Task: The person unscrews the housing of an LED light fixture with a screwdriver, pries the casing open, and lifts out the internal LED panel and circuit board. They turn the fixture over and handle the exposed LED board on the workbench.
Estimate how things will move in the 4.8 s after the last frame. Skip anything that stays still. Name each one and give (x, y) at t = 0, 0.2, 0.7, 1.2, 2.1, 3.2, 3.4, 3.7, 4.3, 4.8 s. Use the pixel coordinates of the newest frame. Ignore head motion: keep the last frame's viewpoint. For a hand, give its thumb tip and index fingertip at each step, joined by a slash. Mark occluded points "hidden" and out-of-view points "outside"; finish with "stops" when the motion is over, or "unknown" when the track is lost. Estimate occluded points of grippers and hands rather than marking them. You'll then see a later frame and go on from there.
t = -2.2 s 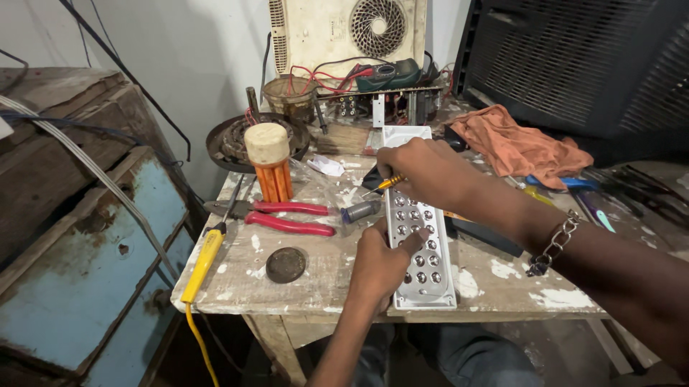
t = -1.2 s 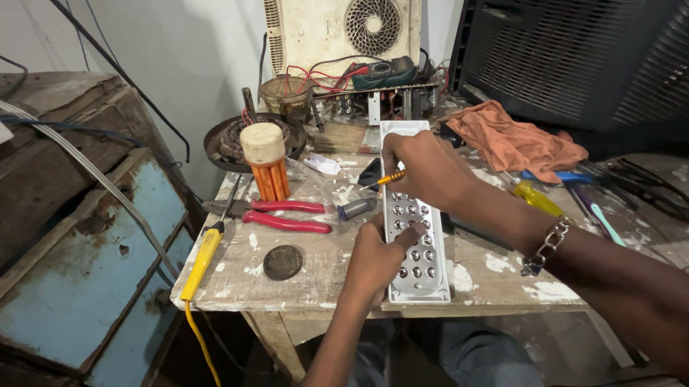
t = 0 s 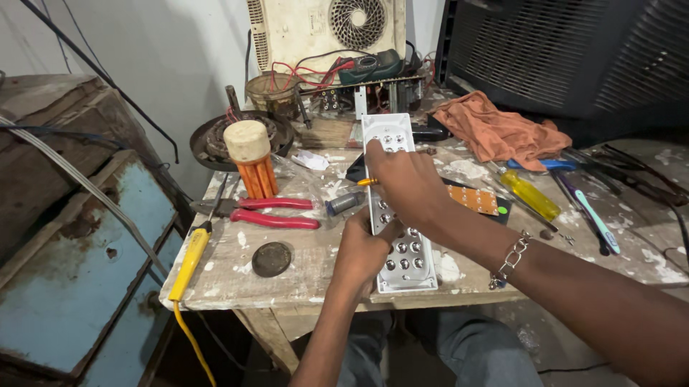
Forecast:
small orange precision screwdriver: (369, 182) (372, 190) (365, 173) (398, 194) (462, 234) (442, 254) (423, 255) (421, 261) (424, 267) (436, 282)
left hand: (404, 221)/(402, 215) (402, 220)/(404, 215) (401, 220)/(402, 218) (401, 221)/(397, 216) (400, 219)/(399, 212) (381, 203)/(399, 210) (380, 203)/(395, 210) (375, 203)/(396, 211) (378, 200)/(400, 212) (375, 196)/(398, 211)
right hand: (377, 186)/(381, 159) (386, 179)/(376, 162) (370, 175)/(381, 157) (376, 181)/(356, 146) (461, 246)/(466, 224) (426, 270)/(412, 233) (424, 282)/(392, 228) (421, 281)/(400, 244) (433, 286)/(409, 248) (446, 266)/(421, 258)

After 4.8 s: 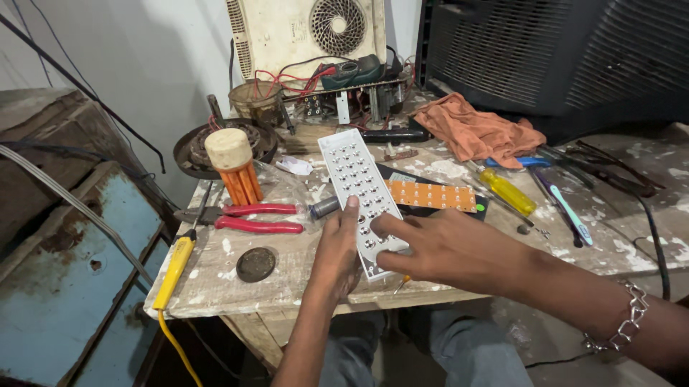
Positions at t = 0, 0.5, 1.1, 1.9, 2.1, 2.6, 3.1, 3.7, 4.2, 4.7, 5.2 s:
white lamp cover with clear window: (365, 204) (371, 202) (377, 204) (377, 209) (375, 206) (375, 205) (368, 201) (378, 205) (377, 209) (375, 209) (382, 208)
silver LED reflector panel: (365, 204) (372, 202) (378, 204) (377, 208) (376, 205) (375, 202) (368, 195) (375, 146) (391, 123) (389, 143) (378, 180)
small orange precision screwdriver: (407, 278) (418, 281) (418, 252) (401, 246) (398, 245) (384, 260) (390, 277) (416, 178) (536, 102) (524, 154) (487, 210)
left hand: (351, 199)/(375, 212) (354, 198)/(381, 207) (361, 199)/(380, 208) (350, 200)/(376, 202) (353, 199)/(380, 203) (355, 201)/(375, 203) (348, 200)/(370, 203) (357, 200)/(376, 208) (370, 216)/(372, 201) (368, 218)/(366, 201) (366, 213)/(370, 200)
right hand: (417, 262)/(392, 255) (424, 268)/(404, 258) (417, 273)/(400, 241) (403, 260)/(393, 231) (394, 261)/(403, 237) (390, 282)/(373, 233) (396, 289)/(389, 250) (415, 173)/(422, 141) (491, 94)/(487, 111) (486, 134)/(474, 144) (460, 191)/(451, 196)

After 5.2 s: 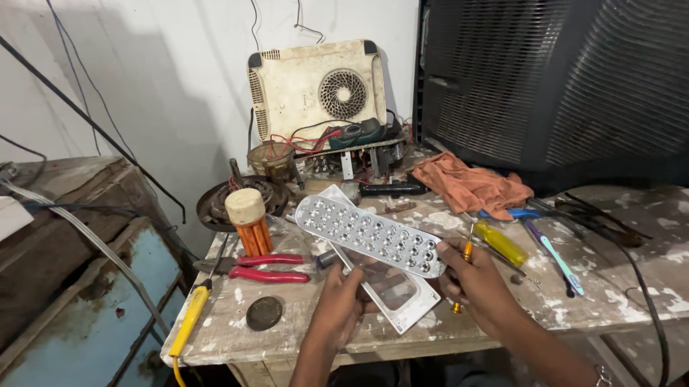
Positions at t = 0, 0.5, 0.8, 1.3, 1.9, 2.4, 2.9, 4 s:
white lamp cover with clear window: (376, 261) (360, 261) (357, 262) (354, 256) (354, 257) (349, 253) (347, 253) (353, 245)
silver LED reflector panel: (370, 236) (373, 231) (363, 237) (358, 245) (355, 246) (348, 251) (346, 251) (353, 245)
small orange precision screwdriver: (465, 263) (466, 274) (458, 282) (448, 284) (434, 278) (412, 277) (409, 279) (418, 290)
left hand: (360, 266)/(365, 254) (356, 268)/(336, 244) (355, 267)/(333, 242) (352, 267)/(333, 244) (344, 261)/(357, 248) (345, 262)/(339, 240) (347, 265)/(335, 237) (365, 267)/(336, 242)
right hand: (440, 247)/(434, 251) (433, 263)/(432, 250) (418, 273)/(416, 259) (415, 270)/(413, 267) (406, 273)/(403, 267) (394, 282)/(399, 263) (391, 283)/(393, 262) (393, 305)/(405, 286)

